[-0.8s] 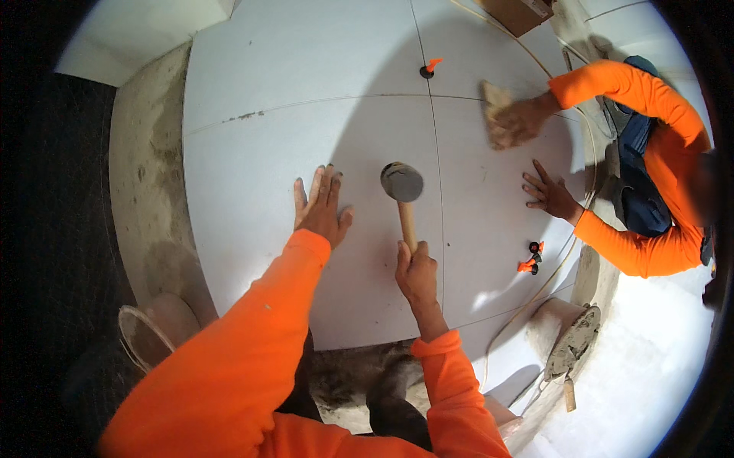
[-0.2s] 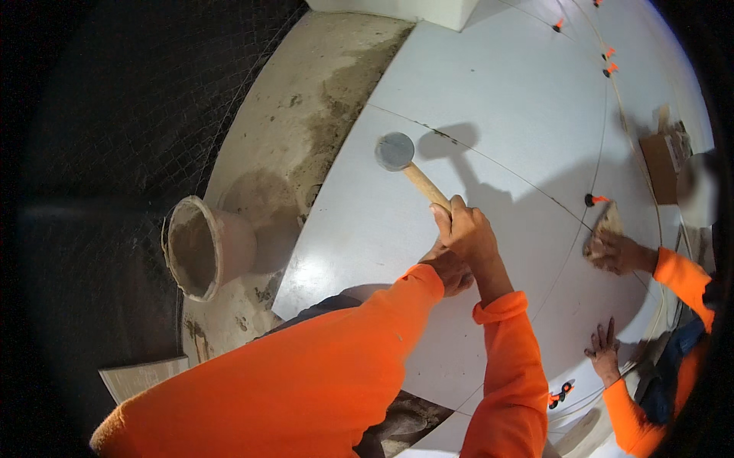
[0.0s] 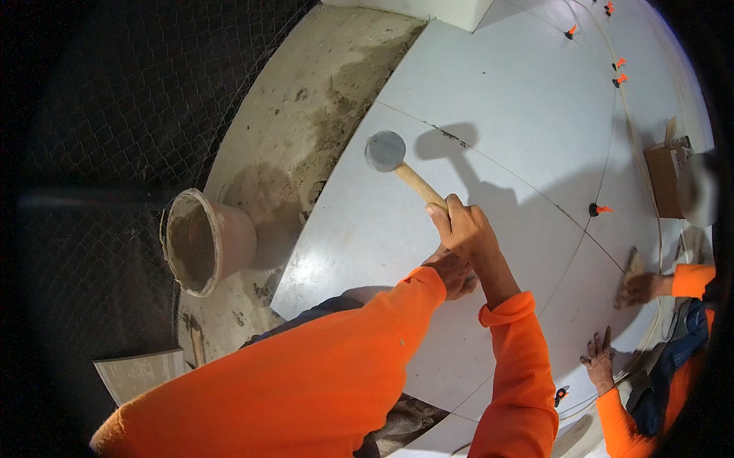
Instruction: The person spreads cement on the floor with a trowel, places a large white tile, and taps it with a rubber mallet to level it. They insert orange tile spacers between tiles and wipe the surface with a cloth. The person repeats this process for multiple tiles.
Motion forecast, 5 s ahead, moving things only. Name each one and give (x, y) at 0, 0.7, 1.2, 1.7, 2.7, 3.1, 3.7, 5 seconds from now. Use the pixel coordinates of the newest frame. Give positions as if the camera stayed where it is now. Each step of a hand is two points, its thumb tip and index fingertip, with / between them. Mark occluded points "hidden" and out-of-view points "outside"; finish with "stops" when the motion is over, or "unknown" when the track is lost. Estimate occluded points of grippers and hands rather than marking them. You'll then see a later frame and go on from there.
rubber mallet with wooden handle: (411, 177) (414, 196) (513, 304) (579, 342) (573, 353) stops
left hand: (473, 282)/(481, 260) (472, 279)/(482, 250) (467, 274)/(475, 240) (467, 273)/(473, 238) (466, 276)/(477, 240) (473, 281)/(484, 246) (472, 277)/(481, 243) (467, 274)/(475, 239)
right hand: (427, 217)/(448, 215) (430, 224)/(451, 230) (495, 327)/(493, 341) (557, 347)/(566, 353) (559, 226)/(581, 227) (409, 174)/(427, 149) (366, 134)/(381, 110) (565, 240)/(579, 234)

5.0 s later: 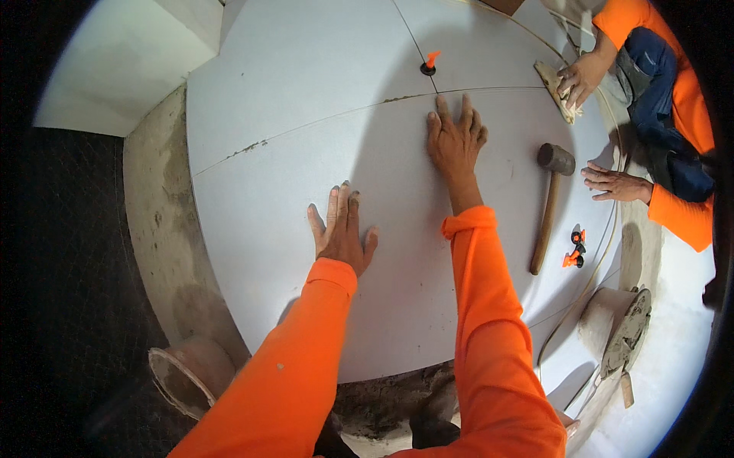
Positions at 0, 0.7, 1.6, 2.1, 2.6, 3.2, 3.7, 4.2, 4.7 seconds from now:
left hand: (372, 230)/(351, 196) (371, 227)/(352, 196) (362, 222)/(341, 190) (359, 212)/(344, 180) (355, 214)/(340, 183) (368, 227)/(350, 195) stops
right hand: (432, 117)/(443, 99) (428, 108)/(434, 89) (444, 218)/(469, 203) (454, 324)/(482, 325) (441, 317)/(469, 317) (421, 109)/(449, 96) (412, 118)/(437, 100) (474, 203)/(480, 194) (428, 80)/(459, 78)

